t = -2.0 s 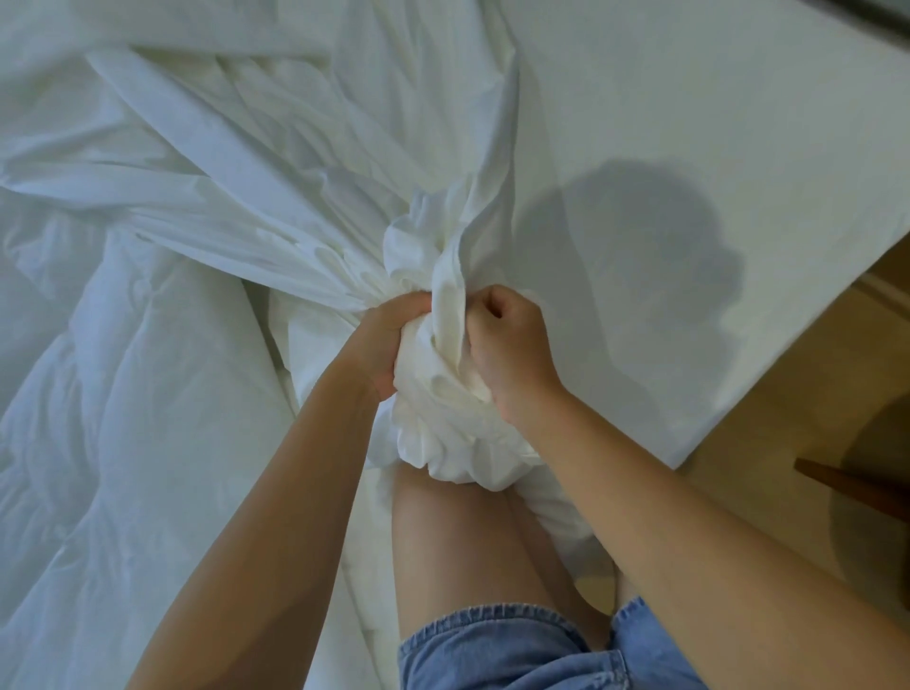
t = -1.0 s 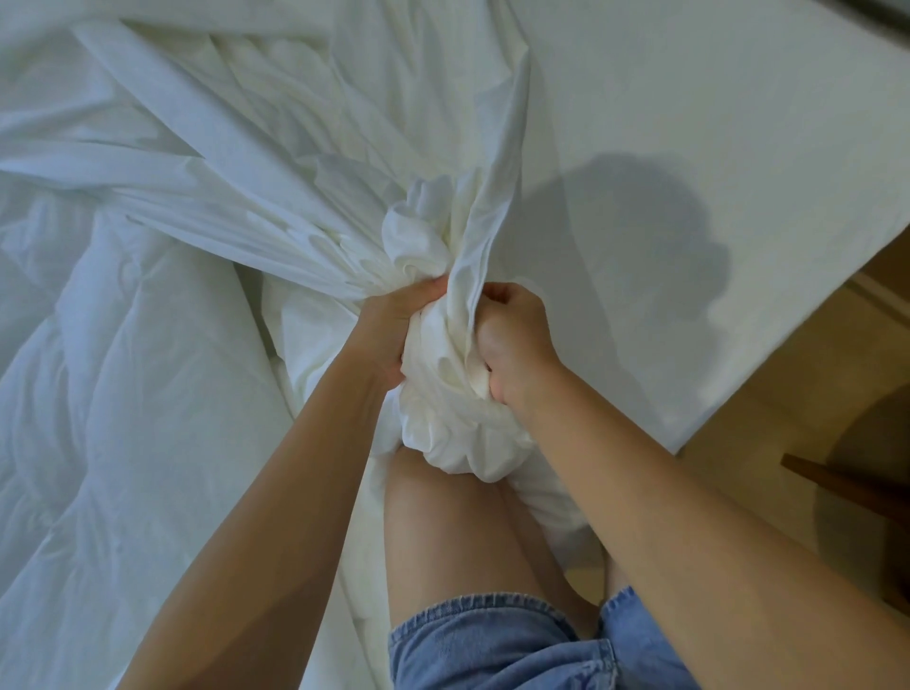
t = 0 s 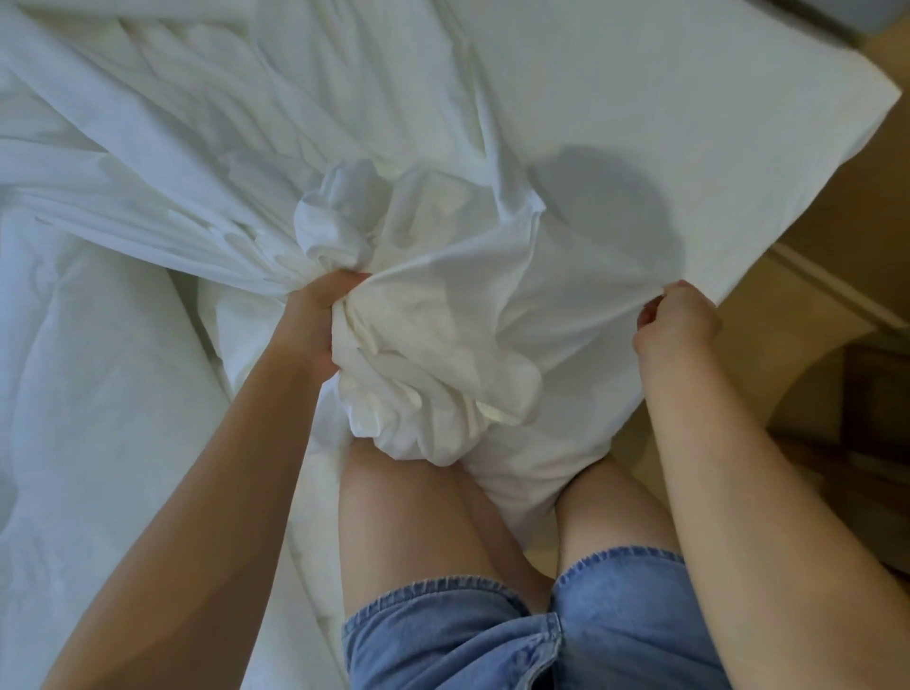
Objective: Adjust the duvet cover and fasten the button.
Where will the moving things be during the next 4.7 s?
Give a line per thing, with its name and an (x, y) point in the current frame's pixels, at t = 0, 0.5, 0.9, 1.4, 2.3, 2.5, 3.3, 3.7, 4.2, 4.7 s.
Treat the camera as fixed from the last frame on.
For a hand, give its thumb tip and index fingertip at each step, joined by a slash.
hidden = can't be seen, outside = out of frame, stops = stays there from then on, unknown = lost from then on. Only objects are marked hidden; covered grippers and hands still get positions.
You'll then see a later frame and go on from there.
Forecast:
white duvet cover: (370, 228) (383, 225) (372, 231) (361, 235) (217, 207) (219, 217) (285, 212) (269, 204) (244, 201) (282, 200)
left hand: (368, 287)/(386, 288) (377, 278)/(393, 270) (377, 281)/(390, 274) (370, 285)/(392, 277) (338, 284)/(344, 272) (329, 289)/(350, 274) (351, 283)/(378, 261) (338, 293)/(366, 258) (335, 273)/(378, 262) (349, 267)/(388, 244)
right hand: (666, 300)/(666, 282) (556, 257)/(568, 260) (478, 260)/(491, 272) (439, 301)/(472, 249) (244, 216)/(244, 229) (235, 203)/(265, 237) (379, 264)/(384, 259) (315, 188)/(324, 204) (266, 206)/(272, 217) (350, 232)/(350, 244)

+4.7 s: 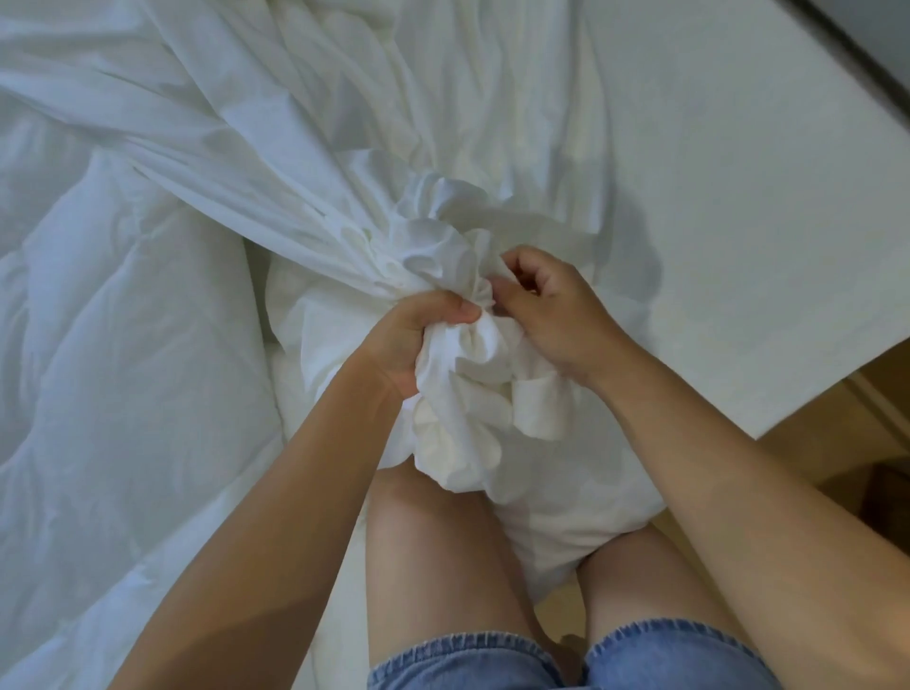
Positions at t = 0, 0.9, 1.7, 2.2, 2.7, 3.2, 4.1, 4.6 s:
white duvet cover: (424, 228) (410, 225) (429, 220) (433, 223) (383, 247) (376, 256) (429, 229) (422, 277)
left hand: (481, 316)/(508, 291) (478, 327)/(495, 303) (476, 331)/(496, 310) (495, 305)/(496, 307) (441, 348)/(437, 353) (473, 353)/(433, 293) (463, 360)/(440, 341) (383, 396)/(389, 383)
right hand: (482, 276)/(481, 288) (492, 220)/(484, 238) (599, 249)/(595, 271) (467, 288)/(489, 297) (330, 356)/(387, 309) (405, 311)/(404, 274) (469, 314)/(461, 257) (454, 349)/(446, 307)

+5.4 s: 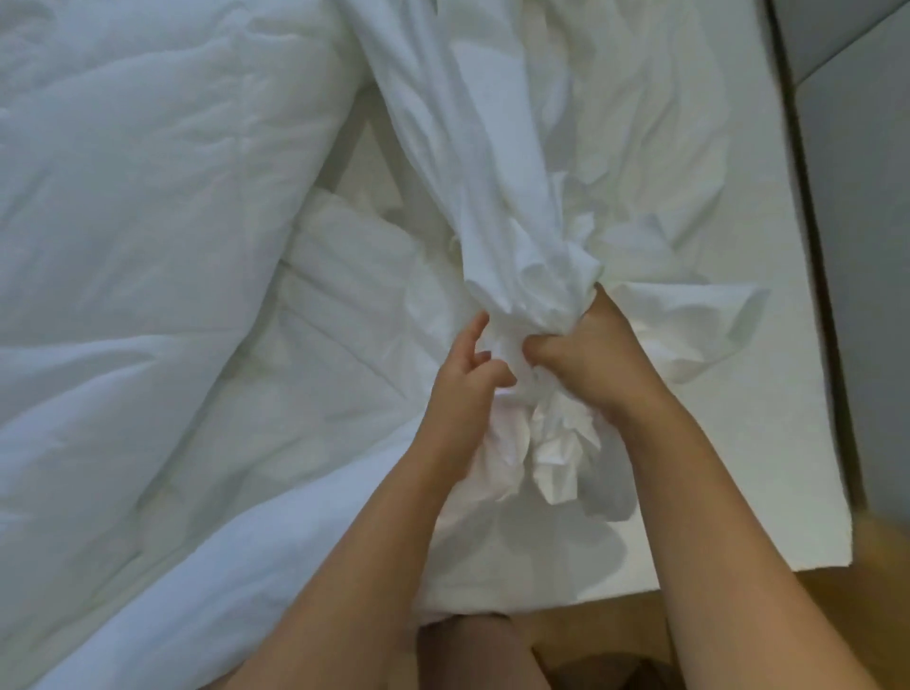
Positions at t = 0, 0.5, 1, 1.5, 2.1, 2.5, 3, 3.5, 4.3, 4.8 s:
white duvet cover: (526, 249) (531, 262) (532, 259) (558, 272) (559, 278) (554, 274) (552, 277) (551, 286) (548, 281) (560, 281)
left hand: (515, 371)/(523, 316) (516, 350)/(511, 349) (548, 305)/(573, 317) (576, 346)/(585, 344) (576, 352)/(580, 346) (572, 346)/(576, 331) (547, 365)/(560, 346) (577, 349)/(581, 346) (543, 364)/(551, 339) (561, 358)/(578, 341)
right hand: (523, 346)/(531, 281) (538, 343)/(545, 287) (502, 359)/(531, 292) (611, 365)/(608, 349) (584, 338)/(605, 365) (627, 354)/(612, 360) (590, 328)/(582, 351) (570, 344)/(561, 338) (582, 346)/(600, 391) (580, 315)/(578, 338)

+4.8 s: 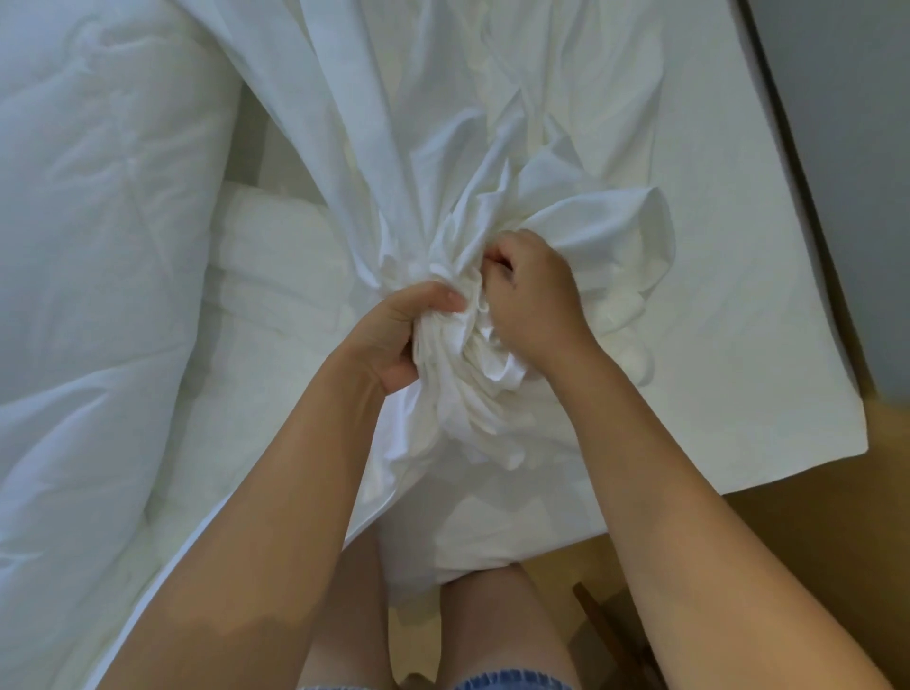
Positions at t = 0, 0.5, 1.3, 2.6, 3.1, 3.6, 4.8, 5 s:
white duvet cover: (455, 228) (456, 230) (453, 231) (462, 246) (466, 243) (471, 249) (455, 255) (453, 263)
left hand: (468, 307)/(492, 285) (468, 293)/(463, 297) (450, 299)/(443, 310) (458, 316)/(455, 318) (489, 298)/(484, 304) (470, 298)/(473, 300) (449, 329)/(444, 337) (436, 346)/(433, 337)
right hand: (488, 257)/(487, 282) (514, 268)/(512, 285) (511, 287)/(549, 284) (564, 305)/(520, 292) (505, 317)/(509, 313) (575, 293)/(570, 313) (459, 307)/(472, 315) (459, 312)/(471, 307)

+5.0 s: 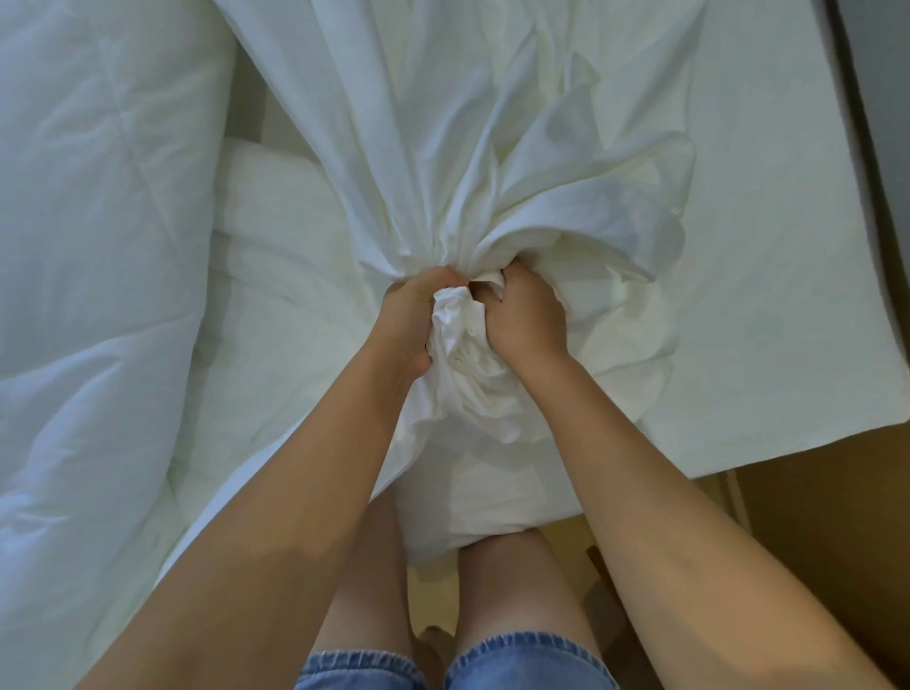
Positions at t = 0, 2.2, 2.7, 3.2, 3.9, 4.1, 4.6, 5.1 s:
white duvet cover: (469, 221) (797, 277) (705, 356) (640, 405) (577, 394) (588, 407) (594, 417) (633, 394)
left hand: (452, 311)/(448, 302) (862, 454)/(868, 461) (761, 479)/(771, 488) (530, 493)/(530, 488) (573, 481)/(466, 460) (685, 463)/(632, 447) (550, 521)/(555, 557) (638, 419)/(644, 462)
right hand: (475, 274)/(488, 269) (866, 430)/(890, 429) (756, 466)/(742, 468) outside/(877, 433) (696, 476)/(704, 437) (695, 487)/(710, 453) (746, 514)/(752, 494) (781, 458)/(818, 394)

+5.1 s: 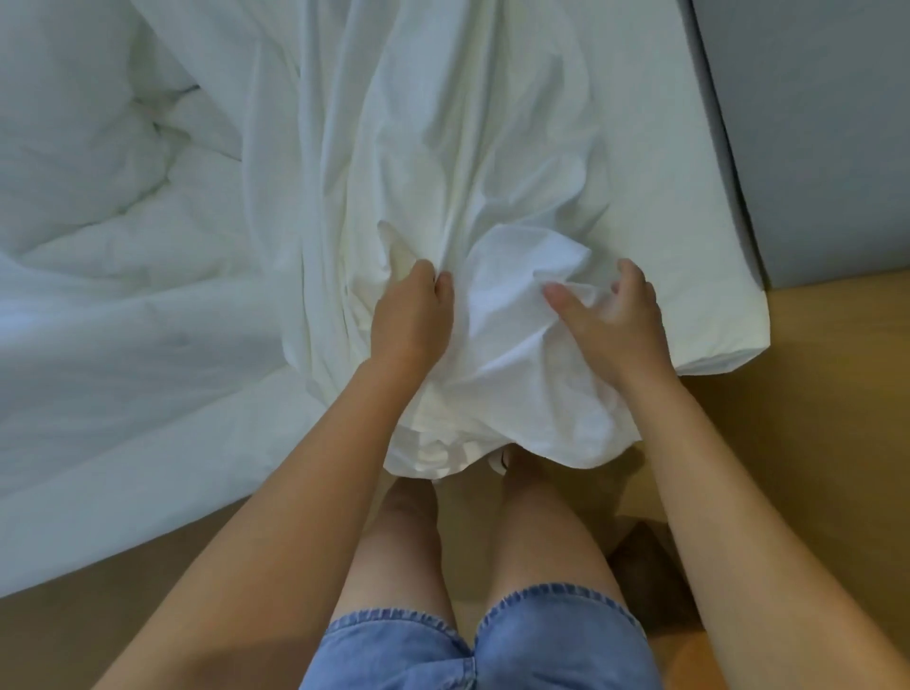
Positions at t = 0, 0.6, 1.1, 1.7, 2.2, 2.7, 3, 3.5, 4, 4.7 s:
white duvet cover: (419, 235) (397, 227) (434, 218) (467, 226) (434, 218) (425, 232) (444, 240) (456, 210) (450, 245) (510, 257)
left hand: (435, 268)/(430, 301) (352, 289)/(325, 273) (411, 241)/(414, 268) (475, 264)/(470, 299) (499, 190)/(498, 218) (504, 202)/(498, 223) (537, 318)/(497, 299) (460, 228)/(453, 247) (528, 278)/(518, 295) (496, 221)/(486, 242)
right hand: (539, 289)/(609, 261) (562, 268)/(545, 288) (649, 259)/(639, 269) (574, 291)/(580, 313) (596, 246)/(605, 262) (540, 294)/(563, 313) (589, 224)/(597, 240) (579, 265)/(596, 299) (588, 284)/(594, 309) (617, 349)/(590, 343)

